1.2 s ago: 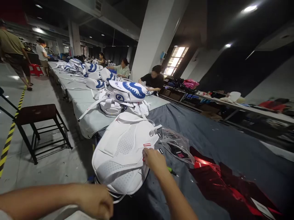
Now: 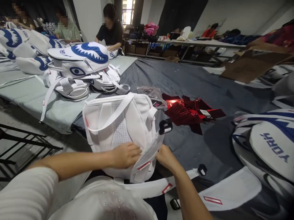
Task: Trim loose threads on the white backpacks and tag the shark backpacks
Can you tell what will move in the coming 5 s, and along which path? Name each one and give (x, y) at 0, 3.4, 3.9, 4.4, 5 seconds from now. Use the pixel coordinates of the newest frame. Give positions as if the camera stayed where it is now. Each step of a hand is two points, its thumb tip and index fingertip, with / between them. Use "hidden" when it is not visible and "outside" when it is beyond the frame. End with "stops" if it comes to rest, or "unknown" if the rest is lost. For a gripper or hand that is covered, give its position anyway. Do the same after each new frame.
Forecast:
white backpack with mesh back panel: (120, 136) (126, 133) (126, 130) (127, 140) (123, 134)
left hand: (138, 160)/(139, 159) (122, 126)/(123, 127) (123, 125)/(124, 126) (120, 123)/(122, 124) (115, 124)/(117, 126)

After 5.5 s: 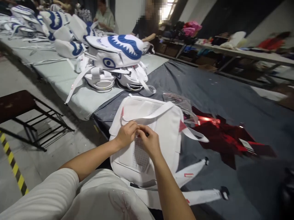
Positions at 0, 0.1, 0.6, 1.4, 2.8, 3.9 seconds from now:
white backpack with mesh back panel: (146, 139) (149, 140) (148, 136) (144, 132) (145, 138) (151, 135)
green pen-shaped tool: (164, 165) (160, 161) (144, 148) (142, 145) (158, 171) hidden
black thread snips: (145, 133) (145, 133) (146, 134) (145, 131) (154, 142) (151, 149)
left hand: (137, 129)/(140, 131) (137, 129)/(139, 131) (111, 138)/(111, 136) unknown
right hand: (139, 130)/(137, 127) (136, 130)/(135, 128) (136, 130)/(138, 130) (134, 127)/(140, 131) (155, 148)/(152, 144) (153, 153)/(150, 152)

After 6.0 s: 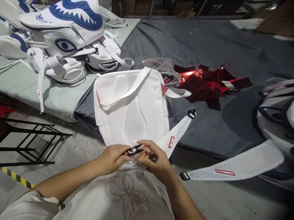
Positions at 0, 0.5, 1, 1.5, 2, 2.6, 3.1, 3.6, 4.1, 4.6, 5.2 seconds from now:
white backpack with mesh back panel: (132, 111) (134, 112) (135, 110) (135, 109) (136, 109) (136, 109) (128, 111) (128, 111) (128, 111) (126, 115) (127, 112)
green pen-shaped tool: hidden (150, 149) (153, 140) (156, 132) (157, 131) (155, 130) (153, 134) (150, 138) (146, 144) (175, 123) (172, 127)
black thread snips: (137, 151) (152, 132) (142, 120) (132, 113) (132, 112) (132, 111) (105, 150) (133, 142) hidden hidden hidden
left hand: (132, 156)/(134, 152) (129, 116)/(129, 110) (126, 106)/(127, 109) (127, 108)/(127, 110) (127, 108)/(127, 110) (127, 108)/(127, 111) (101, 144)/(109, 143) (91, 122)/(90, 124) (141, 150)/(140, 152) (156, 110)/(158, 104) (155, 100)/(146, 91)
right hand: (137, 155)/(134, 145) (149, 129)/(143, 128) (140, 122)/(141, 114) (134, 117)/(134, 110) (134, 116)/(135, 110) (134, 115)/(133, 110) (104, 152)/(102, 144) (120, 138)/(121, 131) (144, 133)/(143, 125) (170, 120)/(175, 112) (167, 123)/(172, 116)

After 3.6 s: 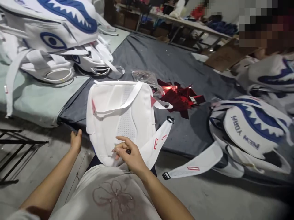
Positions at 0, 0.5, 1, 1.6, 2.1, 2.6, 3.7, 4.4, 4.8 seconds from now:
white backpack with mesh back panel: (122, 122) (122, 122) (118, 122) (120, 120) (123, 120) (122, 115) (121, 117) (121, 117) (125, 119)
green pen-shaped tool: (144, 146) (142, 152) (162, 131) (159, 134) (167, 133) (168, 128) (163, 120) (162, 119) (169, 124)
left hand: (79, 129)/(77, 130) (136, 158)/(135, 160) (146, 118)/(147, 114) (146, 110)/(138, 101) (143, 118)/(144, 114) (143, 117)/(143, 120) (144, 115)/(142, 119) (144, 115)/(142, 118) (140, 112)/(138, 108)
right hand: (117, 148)/(116, 139) (142, 143)/(139, 135) (158, 128)/(162, 122) (155, 131)/(159, 125) (160, 128)/(160, 126) (158, 121)/(157, 123) (155, 115)/(152, 120) (155, 114)/(153, 119) (158, 118)/(158, 116)

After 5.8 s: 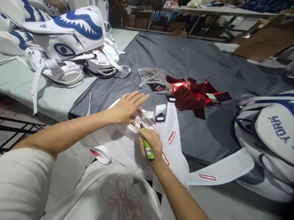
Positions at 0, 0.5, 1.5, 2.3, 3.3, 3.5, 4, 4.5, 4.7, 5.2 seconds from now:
white backpack with mesh back panel: (131, 141) (132, 135) (130, 138) (130, 133) (131, 134) (131, 134) (129, 134) (130, 134) (130, 135) (132, 134)
green pen-shaped tool: (147, 145) (153, 134) (183, 116) (151, 126) (146, 126) (146, 126) (141, 124) stops
left hand: (135, 120)/(148, 100) (143, 111)/(153, 99) (137, 120)/(154, 101) (140, 112)/(151, 100) (136, 114)/(145, 98) (136, 114)/(145, 98) (136, 110)/(144, 98) (135, 111)/(144, 99) (135, 110)/(143, 99) (134, 115)/(145, 99)
right hand: (140, 138)/(138, 131) (145, 131)/(143, 123) (178, 112)/(182, 112) (144, 126)/(142, 124) (143, 124)/(140, 121) (141, 124)/(139, 121) (138, 122)/(137, 120) stops

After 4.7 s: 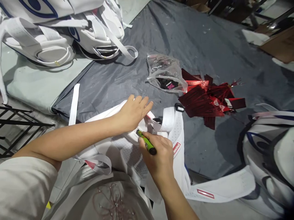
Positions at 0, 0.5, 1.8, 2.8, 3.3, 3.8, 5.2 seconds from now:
white backpack with mesh back panel: (129, 150) (132, 149) (134, 152) (128, 149) (128, 151) (128, 151) (124, 150)
green pen-shaped tool: (146, 142) (147, 144) (139, 136) (129, 132) (131, 132) (133, 134) (129, 133)
left hand: (139, 117)/(152, 103) (136, 124)/(154, 103) (121, 118)/(137, 98) stops
right hand: (143, 138)/(141, 134) (142, 140)/(141, 134) (134, 134)/(133, 127) (126, 130)/(125, 125) (127, 130)/(125, 125) (127, 131)/(126, 124) (125, 131)/(122, 124)

